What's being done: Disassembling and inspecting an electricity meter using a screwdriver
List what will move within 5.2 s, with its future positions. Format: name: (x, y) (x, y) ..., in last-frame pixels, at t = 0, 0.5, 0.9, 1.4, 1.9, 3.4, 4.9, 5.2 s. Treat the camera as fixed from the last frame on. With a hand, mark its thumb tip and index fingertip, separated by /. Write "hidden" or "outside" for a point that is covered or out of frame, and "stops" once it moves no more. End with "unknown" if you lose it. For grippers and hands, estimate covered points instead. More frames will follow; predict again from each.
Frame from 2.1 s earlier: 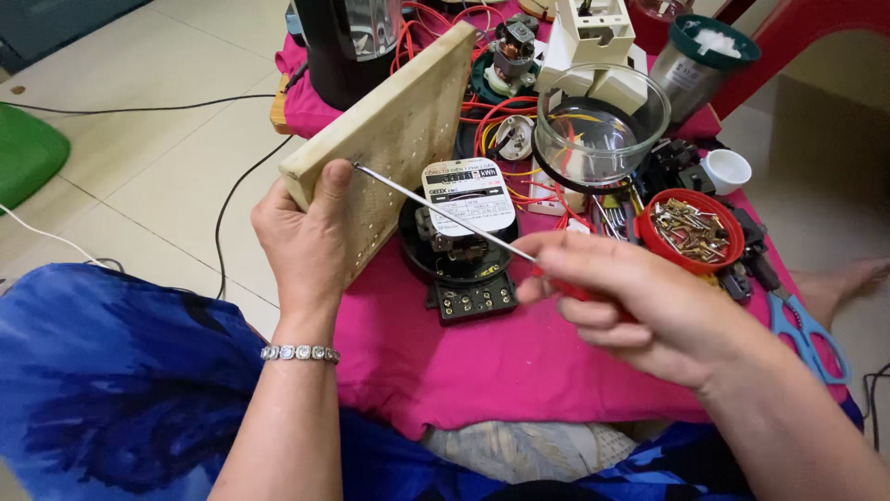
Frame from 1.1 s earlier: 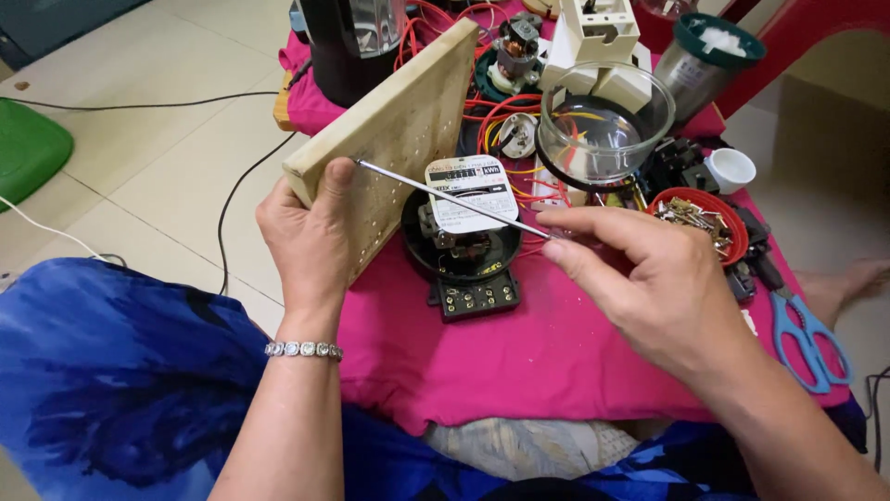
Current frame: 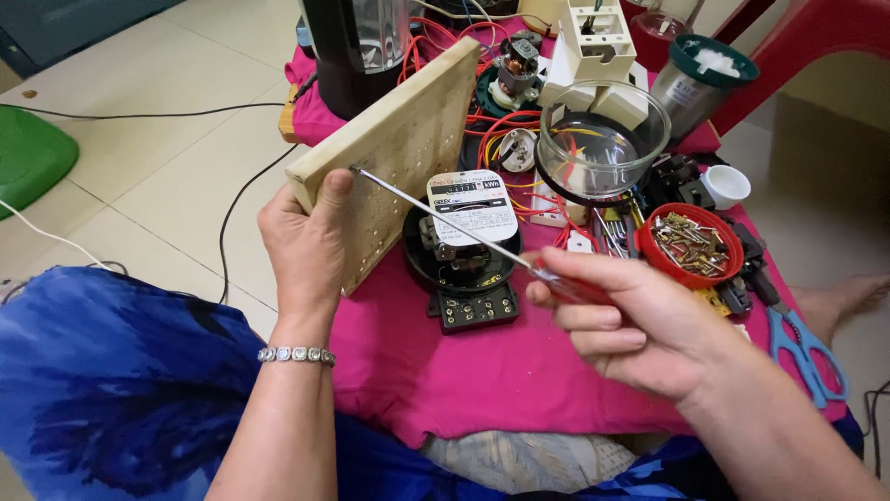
cream perforated mounting board: (394, 157) (396, 154) (396, 155) (396, 154) (394, 151) (391, 156) (357, 160) (357, 159)
long red-handled screwdriver: (503, 252) (513, 238) (512, 245) (505, 255) (505, 243) (488, 264) (598, 289) (589, 258)
left hand: (346, 174)/(340, 203) (346, 172)/(337, 207) (348, 173)/(344, 188) (348, 174)/(346, 193) (349, 171)/(343, 182) (344, 174)/(340, 186) (274, 155)/(289, 177) (257, 161)/(292, 182)
right hand: (558, 253)/(536, 273) (551, 265)/(538, 225) (558, 244)/(526, 250) (551, 252)/(517, 268) (540, 276)/(520, 244) (517, 263)/(483, 274) (599, 310)/(602, 294) (592, 283)/(595, 252)

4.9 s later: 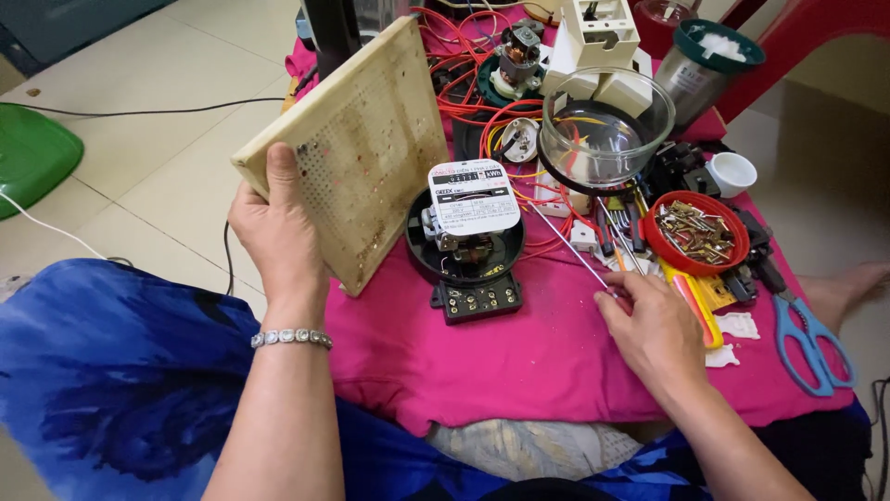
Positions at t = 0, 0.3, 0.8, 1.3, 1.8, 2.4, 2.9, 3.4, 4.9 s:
cream perforated mounting board: (356, 153) (355, 152) (365, 150) (368, 151) (370, 152) (375, 152) (382, 150) (380, 150) (358, 152)
long red-handled screwdriver: (601, 280) (591, 249) (478, 235) (486, 231) (489, 230) (487, 234) (505, 230) (493, 238) (608, 283)
left hand: (272, 149)/(287, 171) (255, 156)/(291, 176) (291, 150)/(309, 196) (301, 152)/(315, 199) (306, 153)/(316, 198) (311, 157)/(320, 200) (339, 160)/(328, 174) (338, 159)/(326, 165) (301, 152)/(299, 170)
right hand: (602, 302)/(604, 285) (593, 273)/(596, 242) (494, 260)/(484, 231) (507, 253)/(494, 227) (510, 252)/(497, 228) (515, 244)/(498, 238) (522, 260)/(508, 237) (514, 253)/(493, 238) (612, 305)/(618, 284)

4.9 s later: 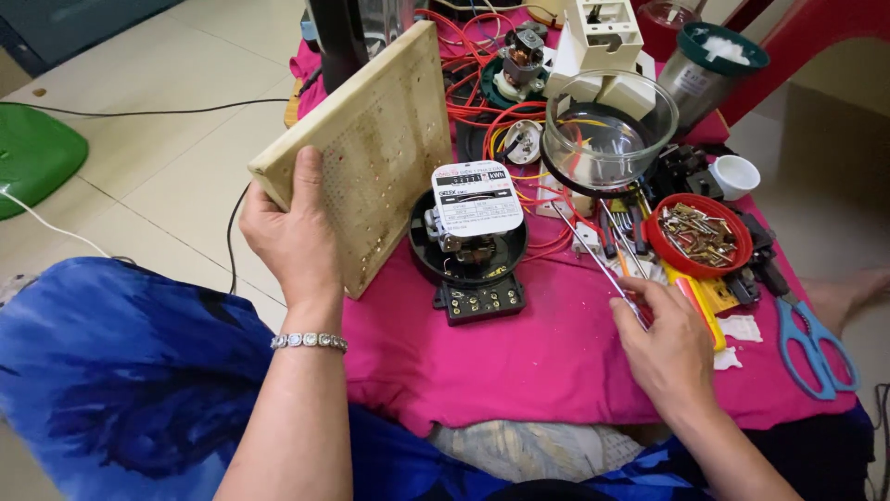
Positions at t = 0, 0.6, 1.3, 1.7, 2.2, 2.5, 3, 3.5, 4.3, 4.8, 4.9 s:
cream perforated mounting board: (364, 153) (360, 154) (361, 152) (358, 152) (359, 154) (359, 153) (358, 151) (349, 156) (438, 210) (468, 235) (461, 233)
black electricity meter with white faceplate: (473, 239) (473, 239) (473, 239) (473, 239) (473, 239) (473, 239) (473, 239) (466, 242) (559, 261) (485, 269) (469, 266)
long red-handled screwdriver: (615, 284) (748, 270) (767, 260) (765, 280) (763, 294) stops
left hand: (308, 153)/(306, 171) (302, 152)/(301, 163) (303, 151)/(302, 162) (299, 151)/(299, 164) (298, 152)/(300, 167) (301, 152)/(300, 167) (305, 144)/(298, 156) (291, 147)/(295, 168) (310, 158)/(361, 195) (355, 162)/(385, 196) (342, 158)/(377, 197)
right hand: (618, 306)/(624, 285) (749, 301)/(760, 292) (775, 283)/(780, 271) (770, 304)/(780, 295) (807, 307)/(807, 290) (806, 284)/(804, 269) (545, 253)/(544, 254) (505, 245)/(512, 245) (614, 276)/(613, 232) (542, 292)/(527, 274) (532, 287)/(514, 265)

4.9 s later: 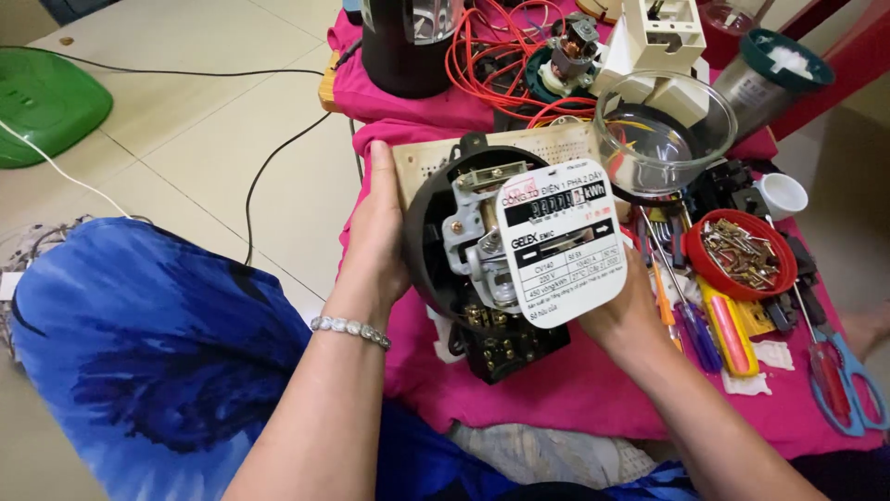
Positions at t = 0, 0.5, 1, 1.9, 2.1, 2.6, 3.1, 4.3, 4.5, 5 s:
black electricity meter with white faceplate: (519, 257) (505, 248) (500, 247) (485, 263) (481, 264) (474, 265) (462, 257) (453, 246) stops
left hand: (389, 134)/(412, 177) (383, 129)/(398, 178) (348, 138)/(421, 166) (364, 150)/(402, 169) (348, 134)/(432, 166) (344, 137)/(425, 168) (336, 151)/(409, 173) (345, 158)/(410, 185) (344, 165)/(405, 186) (340, 171)/(399, 189)
right hand: (568, 284)/(550, 260) (541, 259)/(545, 236) (545, 268)/(540, 249) (528, 265)/(519, 233) (527, 262)/(520, 230) (524, 265)/(513, 214) (537, 239)/(523, 238) (509, 310)/(519, 293) (505, 310)/(519, 289) (507, 309)/(514, 286)

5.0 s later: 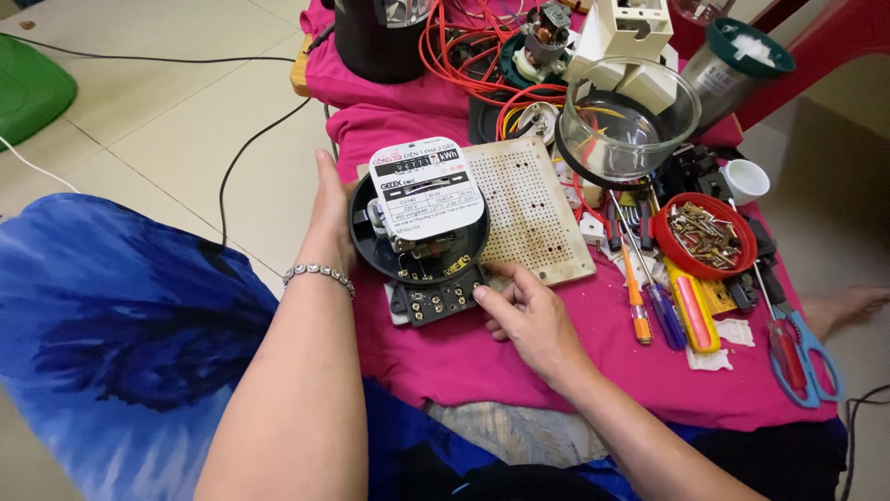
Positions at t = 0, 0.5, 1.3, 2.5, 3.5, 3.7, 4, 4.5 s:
left hand: (313, 156)/(375, 176) (309, 145)/(377, 165) (377, 157)/(380, 168) (360, 147)/(369, 187) (367, 145)/(370, 193) (365, 149)/(375, 191) (362, 148)/(370, 191) (362, 146)/(364, 187)
right hand: (481, 294)/(489, 272) (479, 295)/(489, 269) (538, 267)/(531, 292) (507, 281)/(501, 267) (504, 284)/(495, 279) (504, 285)/(493, 279) (505, 285)/(494, 280) (503, 272)/(506, 302)

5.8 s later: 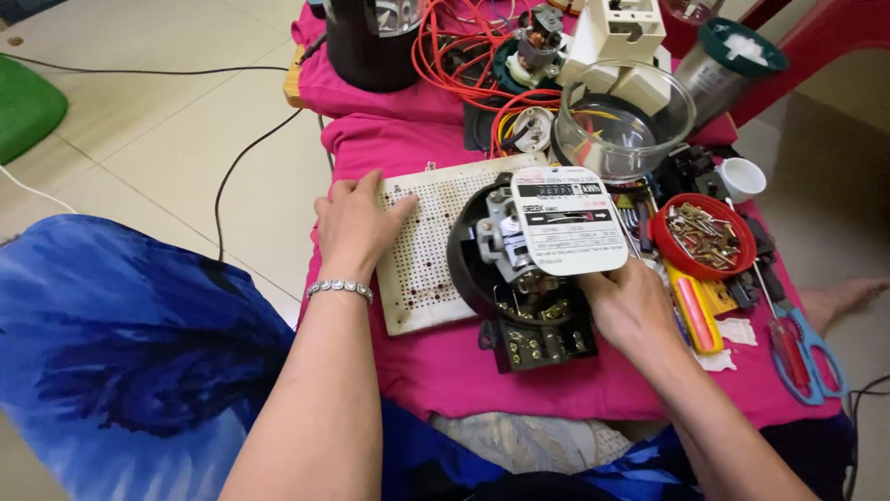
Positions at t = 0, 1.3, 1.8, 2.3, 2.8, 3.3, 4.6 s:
cream perforated mounting board: (466, 242) (394, 121) (379, 108) (395, 120) stops
black electricity meter with white faceplate: (542, 264) (605, 242) (512, 247) (509, 224) stops
purple-handled screwdriver: (664, 282) (664, 282) (664, 282) (664, 282) (667, 276) (701, 269) (612, 204)
left hand: (415, 199)/(376, 177) (295, 81)/(286, 63) (276, 77)/(265, 59) (330, 108)/(316, 116) (326, 108)/(318, 117) (319, 108)/(317, 118) (308, 106)/(321, 135)
right hand: (584, 270)/(587, 286) (647, 253)/(644, 249) (559, 251)/(562, 245) (572, 235)/(577, 236) (648, 292)/(665, 281) (697, 284)/(679, 279) (582, 228)/(569, 202)

